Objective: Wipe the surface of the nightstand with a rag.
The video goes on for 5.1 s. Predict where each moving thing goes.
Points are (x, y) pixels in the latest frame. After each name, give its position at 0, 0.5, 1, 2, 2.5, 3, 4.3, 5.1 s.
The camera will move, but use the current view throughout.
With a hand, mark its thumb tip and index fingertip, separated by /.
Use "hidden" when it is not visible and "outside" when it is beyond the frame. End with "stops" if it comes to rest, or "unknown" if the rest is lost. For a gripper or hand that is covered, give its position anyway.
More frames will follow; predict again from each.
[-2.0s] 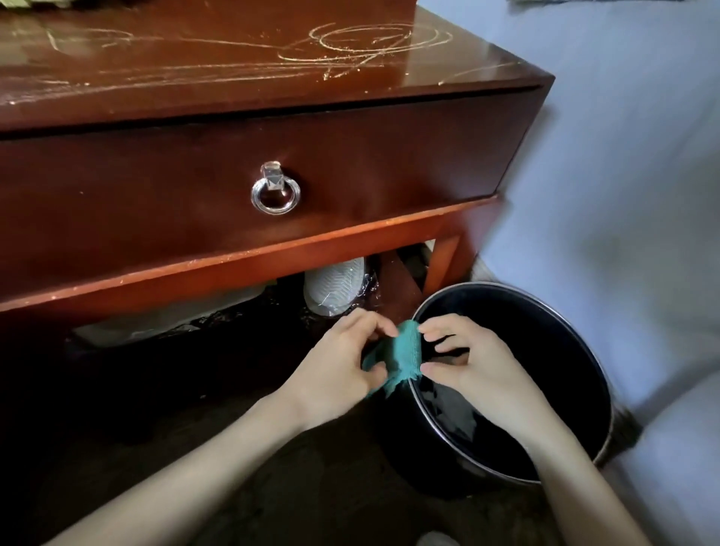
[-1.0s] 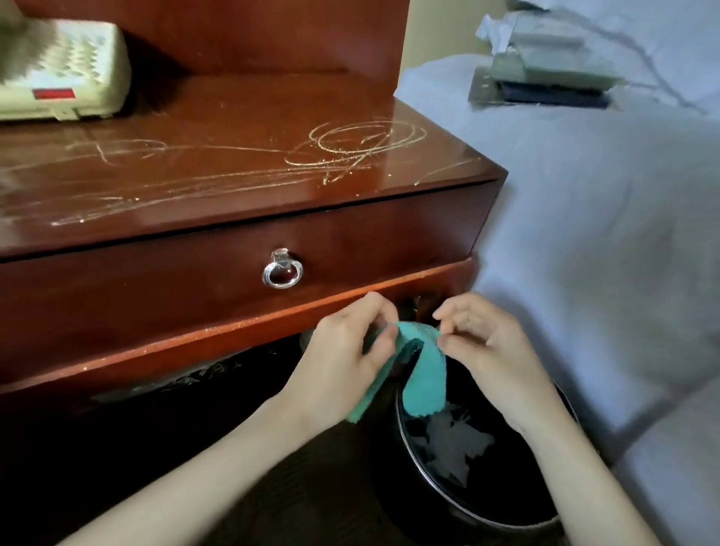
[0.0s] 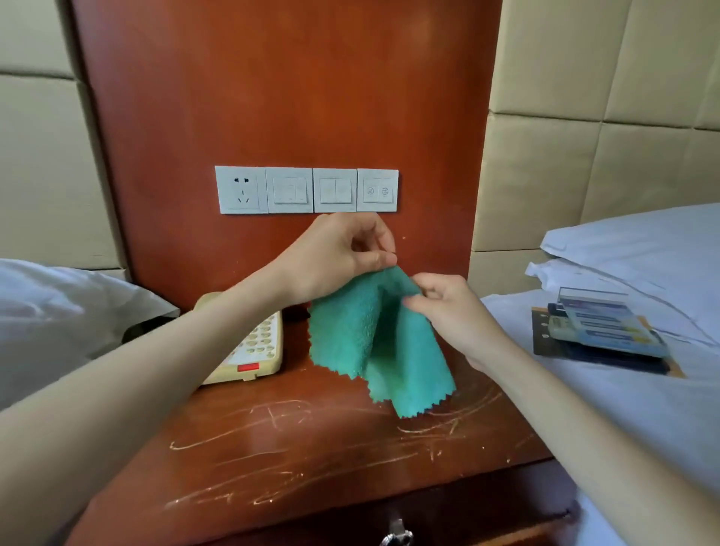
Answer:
teal cleaning rag: (380, 341) (348, 285) (361, 306) (368, 313) (448, 315) (573, 385) (371, 438) (176, 437)
left hand: (396, 257)/(392, 254) (323, 258)/(327, 262) (329, 272)/(334, 275) (350, 244)/(342, 269) (359, 267)/(378, 275) (427, 333)/(440, 350) (157, 410)/(172, 414) (74, 480)/(106, 443)
right hand: (404, 302)/(399, 308) (376, 247)/(360, 242) (359, 281)/(359, 255) (372, 297)/(358, 283) (460, 283)/(434, 270) (578, 381)/(578, 366) (315, 455)/(329, 407) (137, 482)/(145, 452)

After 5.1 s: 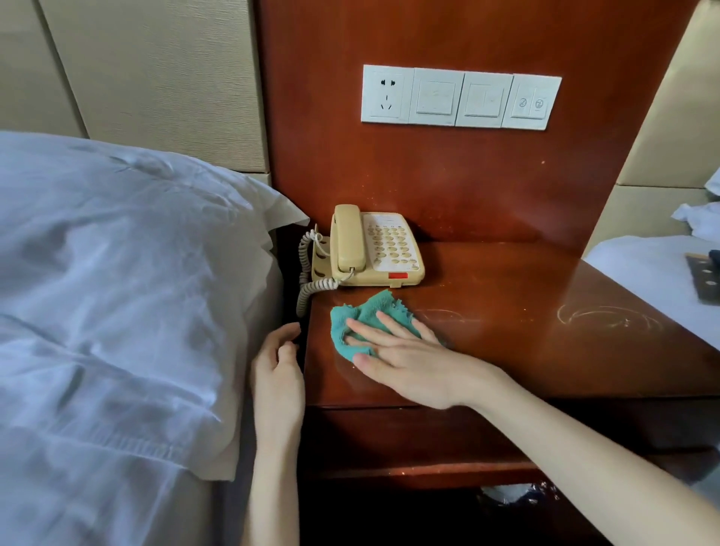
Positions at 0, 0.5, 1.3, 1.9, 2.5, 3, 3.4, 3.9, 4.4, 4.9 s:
teal cleaning rag: (371, 324) (398, 309) (344, 325) (432, 325) (405, 304) (508, 321) (399, 336) (525, 349) (690, 361) (642, 308)
left hand: (285, 346)/(302, 322) (291, 347)/(312, 327) (290, 364)/(301, 323) (293, 359)/(310, 324) (296, 359)/(314, 324) (298, 359)/(314, 325) (295, 357)/(312, 325) (345, 339)/(350, 324) (494, 336)/(490, 318) (478, 321)/(469, 307)
right hand: (355, 354)/(338, 334) (395, 322)/(376, 305) (340, 345)/(319, 322) (419, 344)/(403, 317) (395, 314)/(382, 295) (491, 335)/(478, 307) (382, 358)/(367, 326) (517, 370)/(497, 331) (671, 375)/(653, 338) (627, 313)/(617, 291)

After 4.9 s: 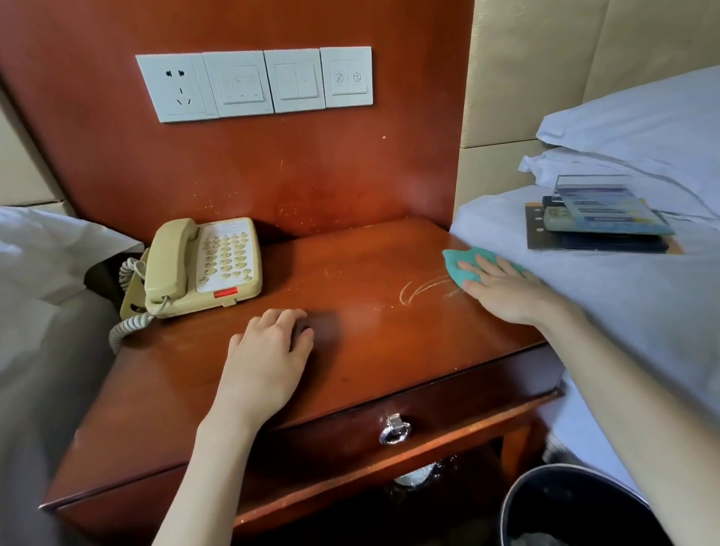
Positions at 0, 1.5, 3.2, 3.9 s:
teal cleaning rag: (481, 268) (440, 249) (385, 295) (379, 342)
left hand: (306, 325)/(304, 309) (284, 333)/(293, 316) (274, 334)/(288, 317) (242, 338)/(252, 321)
right hand: (467, 277)/(462, 256) (428, 260)/(425, 242) (400, 307)/(383, 286) (349, 374)/(330, 333)

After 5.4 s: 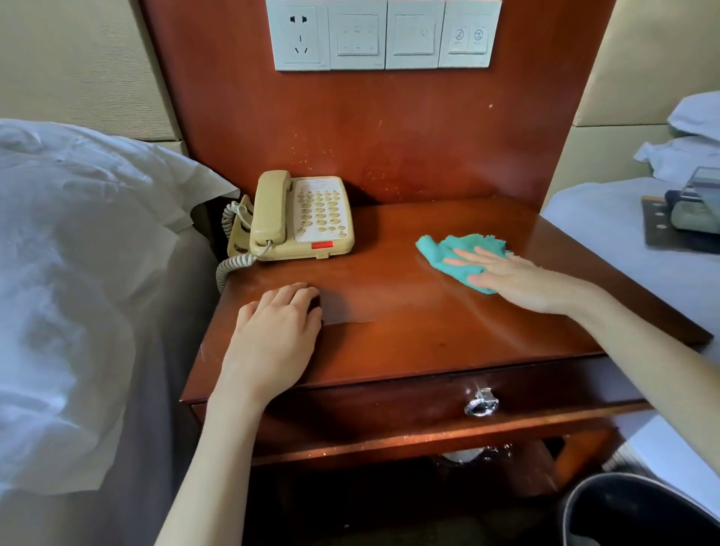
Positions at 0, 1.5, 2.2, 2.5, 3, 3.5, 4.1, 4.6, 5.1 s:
teal cleaning rag: (464, 259) (403, 239) (286, 281) (235, 313) (299, 355) (543, 312) (568, 251) (520, 212) (488, 198)
left hand: (317, 303)/(319, 284) (309, 294)/(314, 280) (131, 377)/(148, 352) (127, 418)/(144, 391) (165, 397)/(184, 361) (336, 340)/(341, 316) (427, 286)/(415, 271) (424, 288)/(412, 279) (415, 300)/(406, 305)
right hand: (468, 278)/(453, 259) (395, 256)/(372, 243) (263, 305)/(243, 284) (216, 342)/(188, 326) (302, 393)/(261, 366) (525, 340)/(493, 308) (561, 269)/(538, 249) (504, 220)/(506, 204) (470, 208)/(478, 192)

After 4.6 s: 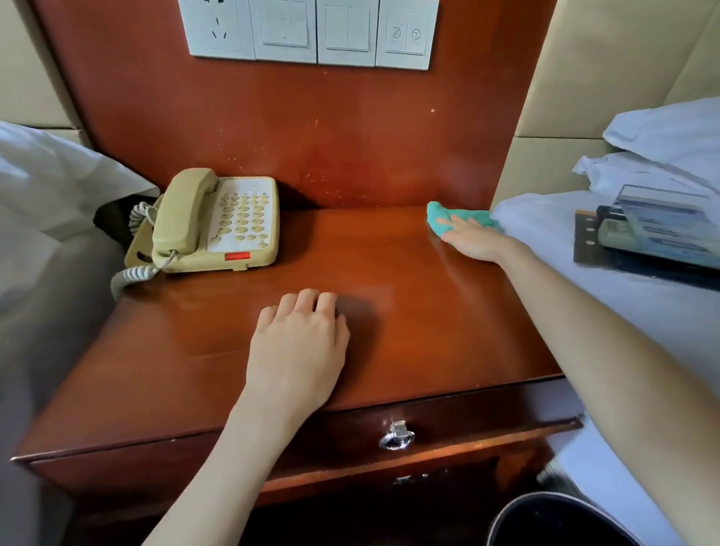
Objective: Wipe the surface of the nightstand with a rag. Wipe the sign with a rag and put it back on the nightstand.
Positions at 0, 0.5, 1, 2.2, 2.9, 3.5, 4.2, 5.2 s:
teal cleaning rag: (461, 222) (433, 207) (324, 225) (446, 297) (334, 241) (444, 316) (506, 330) (510, 340)
blue sign in acrylic stand: (672, 223) (672, 223) (672, 223) (672, 223) (672, 223) (672, 223) (672, 223) (653, 233)
left hand: (340, 309)/(333, 297) (333, 321)/(324, 326) (335, 318)/(327, 316) (339, 310)/(331, 300) (216, 295)/(224, 294) (256, 292)/(260, 291) (442, 258)/(441, 263) (651, 244)/(655, 265)
right hand: (444, 230)/(448, 213) (412, 216)/(422, 199) (311, 245)/(296, 231) (436, 336)/(410, 307) (303, 261)/(295, 243) (419, 357)/(393, 319) (526, 348)/(513, 312) outside

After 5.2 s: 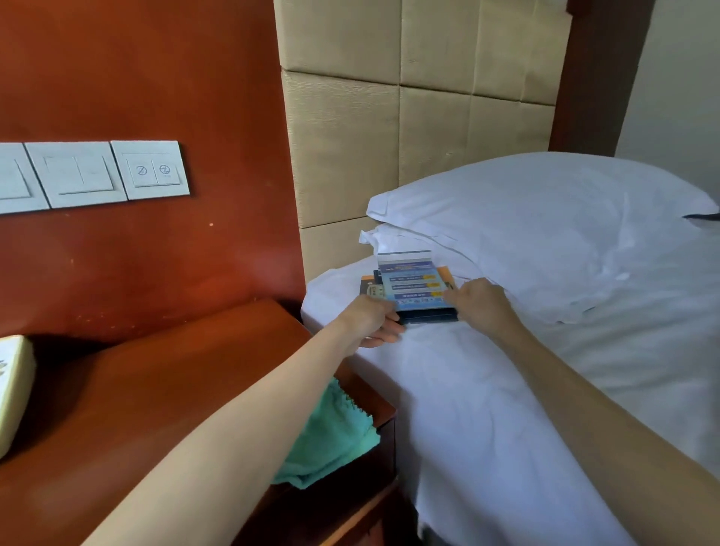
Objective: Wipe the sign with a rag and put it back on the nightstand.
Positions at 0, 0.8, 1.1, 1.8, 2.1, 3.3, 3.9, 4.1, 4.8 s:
teal cleaning rag: (326, 437) (326, 437) (326, 437) (326, 437) (326, 437) (275, 328) (146, 382) (176, 406) (152, 411)
blue sign in acrylic stand: (413, 283) (297, 257) (172, 287) (99, 423) (91, 399) (111, 413) (99, 432) (107, 427) (113, 454)
left hand: (391, 302)/(397, 318) (270, 290)/(292, 297) (97, 287)/(153, 278) (10, 426)/(55, 415) (16, 414)/(43, 413) (49, 413)/(66, 419) (50, 414)/(70, 418) (55, 415)/(82, 414) (59, 421)/(81, 436)
right hand: (446, 291)/(454, 304) (350, 283)/(341, 293) (252, 309)/(243, 322) (191, 337)/(193, 362) (209, 360)/(210, 337) (267, 320)/(255, 298) (141, 426)/(86, 412) (182, 414)/(143, 431) (151, 439)/(101, 433)

